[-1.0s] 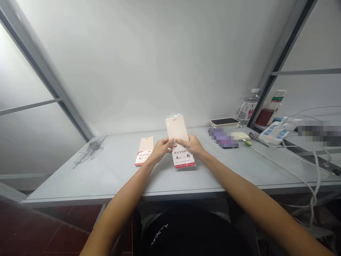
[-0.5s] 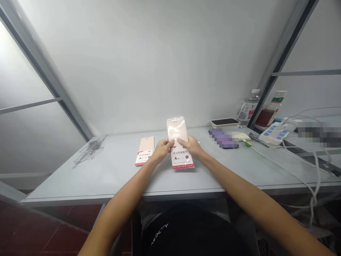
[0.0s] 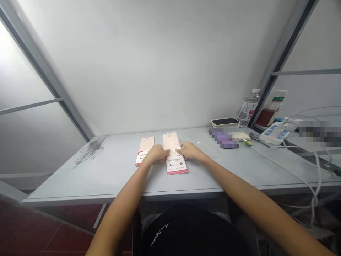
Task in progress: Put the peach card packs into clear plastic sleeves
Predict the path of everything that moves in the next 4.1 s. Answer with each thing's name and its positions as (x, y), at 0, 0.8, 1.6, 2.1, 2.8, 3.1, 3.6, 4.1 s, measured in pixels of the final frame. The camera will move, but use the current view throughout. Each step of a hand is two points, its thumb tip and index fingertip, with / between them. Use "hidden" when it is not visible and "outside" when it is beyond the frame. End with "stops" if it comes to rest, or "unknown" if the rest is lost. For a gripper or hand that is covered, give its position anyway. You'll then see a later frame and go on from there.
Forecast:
peach card pack with red trim: (145, 149) hidden (148, 139) (187, 142) (177, 136) (156, 128) (161, 128) (168, 133)
right hand: (175, 150)/(178, 150) (187, 147)/(197, 144) unknown

